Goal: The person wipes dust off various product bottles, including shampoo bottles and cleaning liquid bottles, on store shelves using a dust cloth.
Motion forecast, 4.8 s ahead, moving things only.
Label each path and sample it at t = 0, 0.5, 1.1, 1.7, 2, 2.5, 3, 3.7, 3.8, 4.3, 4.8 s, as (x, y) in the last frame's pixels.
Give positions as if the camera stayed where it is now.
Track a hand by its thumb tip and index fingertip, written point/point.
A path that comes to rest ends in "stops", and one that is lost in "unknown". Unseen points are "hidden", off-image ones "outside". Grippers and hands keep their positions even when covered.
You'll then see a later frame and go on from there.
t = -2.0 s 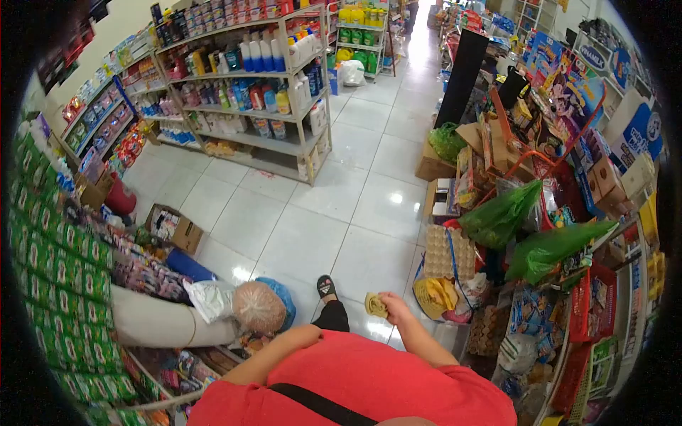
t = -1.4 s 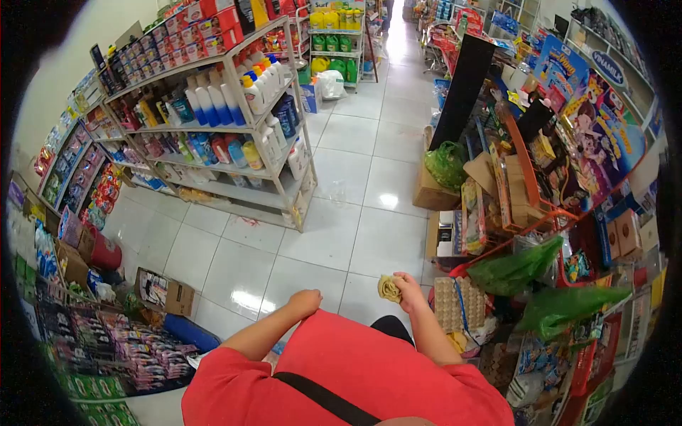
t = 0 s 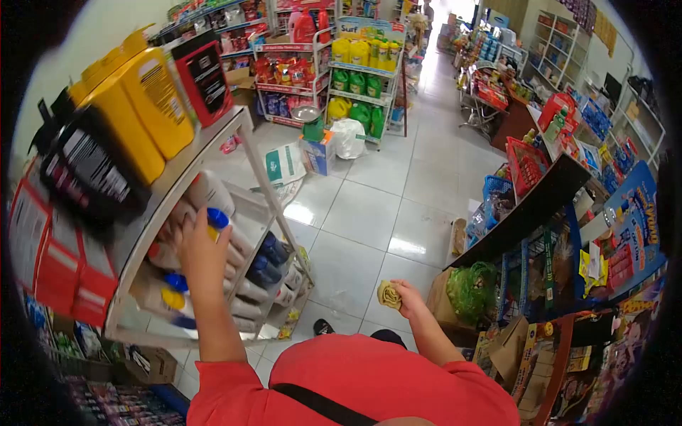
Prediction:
yellow-green dust cloth: (389, 295) (376, 251) (367, 204) (382, 196) (408, 185) (380, 198) (384, 211) (375, 245) (376, 246) (383, 246) (385, 198)
white bottle with blue pump: (230, 234) (236, 234) (330, 234) (358, 217) (359, 219) (373, 234) (354, 224) (366, 227) (364, 225) (378, 226) (326, 199)
left hand: (222, 230)/(201, 206) (232, 219)/(220, 201) (339, 202)/(329, 191) (376, 177)/(370, 170) (387, 189)/(384, 182) (395, 195)/(385, 192) (349, 175)/(340, 174) (390, 192)/(389, 185) (387, 189)/(384, 182) (400, 222)/(393, 198) (358, 194)/(340, 184)
right hand: (393, 285)/(389, 282) (376, 239)/(372, 240) (369, 198)/(360, 193) (380, 187)/(378, 183) (399, 180)/(400, 171) (373, 191)/(372, 187) (374, 191)/(353, 209) (366, 213)/(353, 232) (367, 214)/(357, 237) (374, 217)/(362, 233) (386, 193)/(379, 188)

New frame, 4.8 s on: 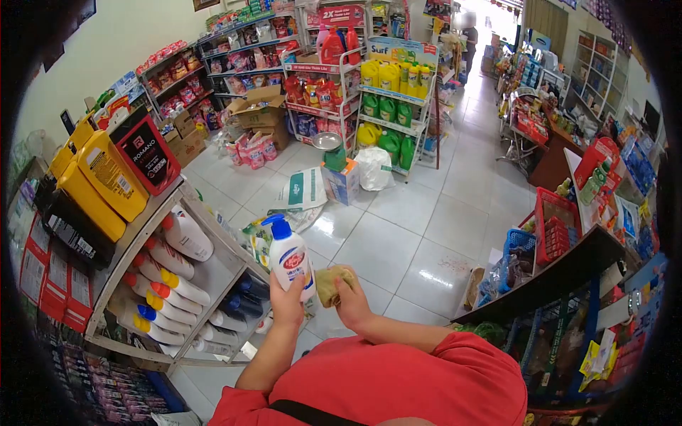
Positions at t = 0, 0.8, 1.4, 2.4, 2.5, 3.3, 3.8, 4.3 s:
yellow-green dust cloth: (332, 284) (342, 247) (356, 250) (328, 259) (340, 238) (296, 304) (321, 289) (320, 290)
white bottle with blue pump: (290, 262) (326, 284) (326, 283) (310, 273) (324, 283) (230, 282) (204, 266) (203, 261)
left hand: (300, 275)/(288, 258) (293, 285)/(330, 266) (314, 289)/(317, 266) (305, 282)/(294, 258) (321, 303)/(316, 272) (245, 295)/(225, 268) (222, 270)/(200, 266) (226, 273)/(198, 269)
right hand: (332, 280)/(330, 269) (332, 255)/(334, 241) (341, 256)/(352, 241) (317, 260)/(325, 243) (325, 246)/(334, 230) (298, 312)/(290, 299) (322, 295)/(315, 285) (320, 294)/(313, 283)

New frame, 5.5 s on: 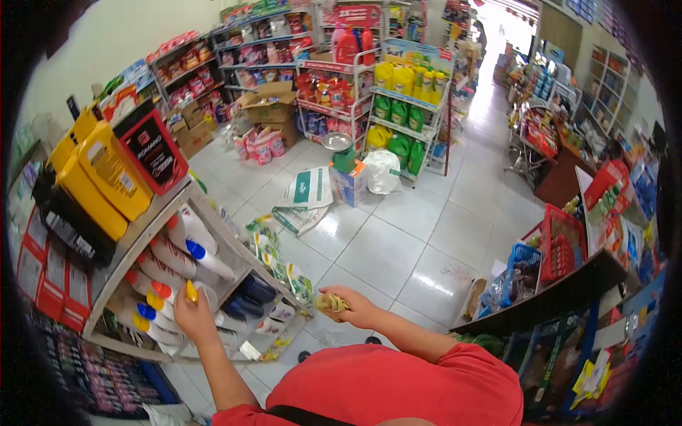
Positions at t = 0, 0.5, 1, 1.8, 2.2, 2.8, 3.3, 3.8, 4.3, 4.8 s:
yellow-green dust cloth: (331, 306) (307, 312) (325, 314) (324, 306) (329, 311) (323, 299) (317, 316) (320, 281) (333, 305) (346, 272)
white bottle with yellow pump: (202, 295) (285, 313) (290, 301) (327, 337) (305, 316) (300, 309) (304, 304) (312, 323) (310, 321) (330, 294)
left hand: (197, 290)/(185, 285) (267, 296)/(263, 292) (262, 292)/(254, 284) (282, 308)/(281, 300) (272, 292)/(269, 288) (265, 291)/(270, 289) (286, 291)/(301, 290) (304, 323)/(299, 317) (255, 281)/(260, 265) (321, 306)/(317, 269)
right hand: (329, 311)/(324, 297) (306, 322)/(295, 297) (319, 318)/(311, 305) (324, 319)/(315, 300) (322, 315)/(317, 301) (317, 310)/(315, 292) (306, 320)/(300, 302) (312, 284)/(306, 276) (333, 331)/(306, 304) (332, 279)/(338, 250)

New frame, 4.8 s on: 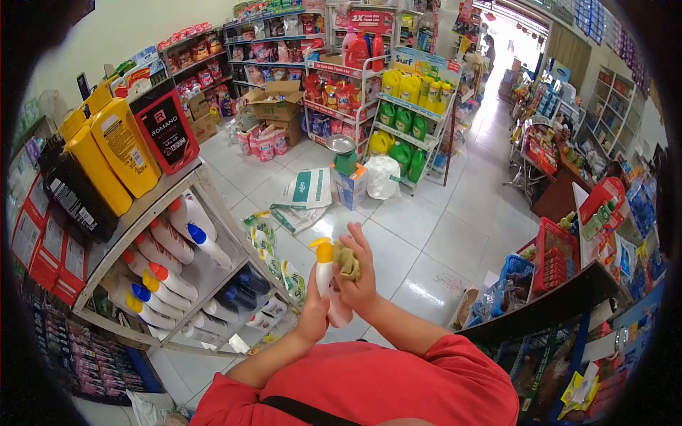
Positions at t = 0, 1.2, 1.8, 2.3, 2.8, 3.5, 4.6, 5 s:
yellow-green dust cloth: (346, 262) (331, 268) (338, 255) (336, 281) (322, 274) (315, 280) (318, 286) (319, 287)
white bottle with yellow pump: (329, 283) (331, 301) (309, 275) (314, 279) (289, 270) (297, 283) (297, 288) (221, 291)
left hand: (321, 293)/(318, 260) (312, 277)/(324, 262) (316, 273)/(303, 256) (332, 293)/(314, 262) (291, 278)/(266, 253) (289, 286)/(289, 259) (300, 299)/(290, 263) (222, 301)/(201, 277)
right hand: (332, 268)/(341, 240) (328, 274)/(324, 248) (330, 262)/(328, 243) (331, 266)/(318, 267) (311, 285)/(308, 271) (305, 288)/(306, 267) (305, 284)/(294, 292) (317, 277)/(311, 282)

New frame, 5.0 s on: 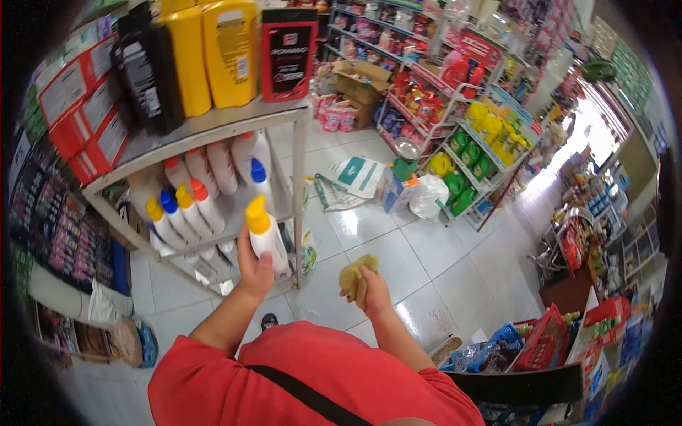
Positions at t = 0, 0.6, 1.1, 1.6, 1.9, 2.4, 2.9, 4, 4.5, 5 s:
white bottle with yellow pump: (267, 241) (238, 196) (246, 194) stops
white bottle with red pump: (209, 208) (209, 208) (209, 208) (209, 208) (210, 201) (217, 211) (252, 255) (322, 252) (319, 254) (347, 293)
left hand: (267, 253)/(250, 217) (246, 205)/(227, 187) (253, 202)/(233, 185) (223, 200)/(194, 177) (220, 200)/(200, 178) (221, 200)/(212, 186) (255, 241)/(250, 230) (317, 238)/(315, 222) (311, 242)/(310, 220) (367, 308)/(365, 285)
right hand: (362, 267)/(351, 268) (361, 269)/(350, 270) (367, 273)/(356, 274) (361, 272)/(351, 273) (356, 273)/(348, 272) (359, 276)/(351, 275) (357, 276)/(348, 274) (349, 275)/(358, 251) (350, 273)/(358, 252) (354, 268)/(330, 273)

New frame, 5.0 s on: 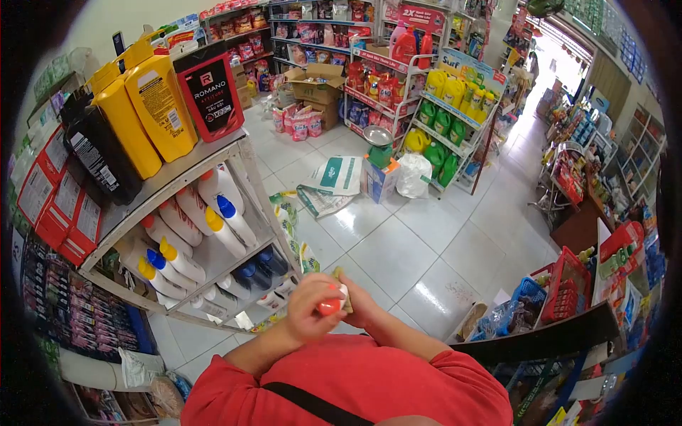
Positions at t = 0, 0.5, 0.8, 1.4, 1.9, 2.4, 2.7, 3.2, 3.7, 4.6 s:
yellow-green dust cloth: (344, 293) (345, 278) (349, 287) (369, 276) (369, 271) (377, 257) (383, 265) (404, 259) (378, 275) (369, 288)
white bottle with red pump: (334, 301) (319, 293) (331, 301) (351, 262) (354, 292) (357, 296) (345, 295) (340, 284) (345, 300) (228, 268)
left hand: (349, 314)/(341, 292) (302, 270)/(302, 257) (307, 256)/(313, 249) (347, 277)/(339, 253) (347, 277)/(366, 284) (343, 279)/(368, 299) (331, 280)/(352, 302) (334, 290)/(339, 275) (343, 313)/(340, 287) (231, 277)/(213, 266)
right hand: (341, 273)/(321, 283) (343, 287)/(334, 283) (343, 311)/(328, 293) (351, 283)/(363, 255) (366, 279)/(373, 254) (376, 260)/(376, 246) (379, 267)/(379, 251) (400, 261)/(402, 248) (378, 275)/(377, 268) (367, 289)/(367, 283)

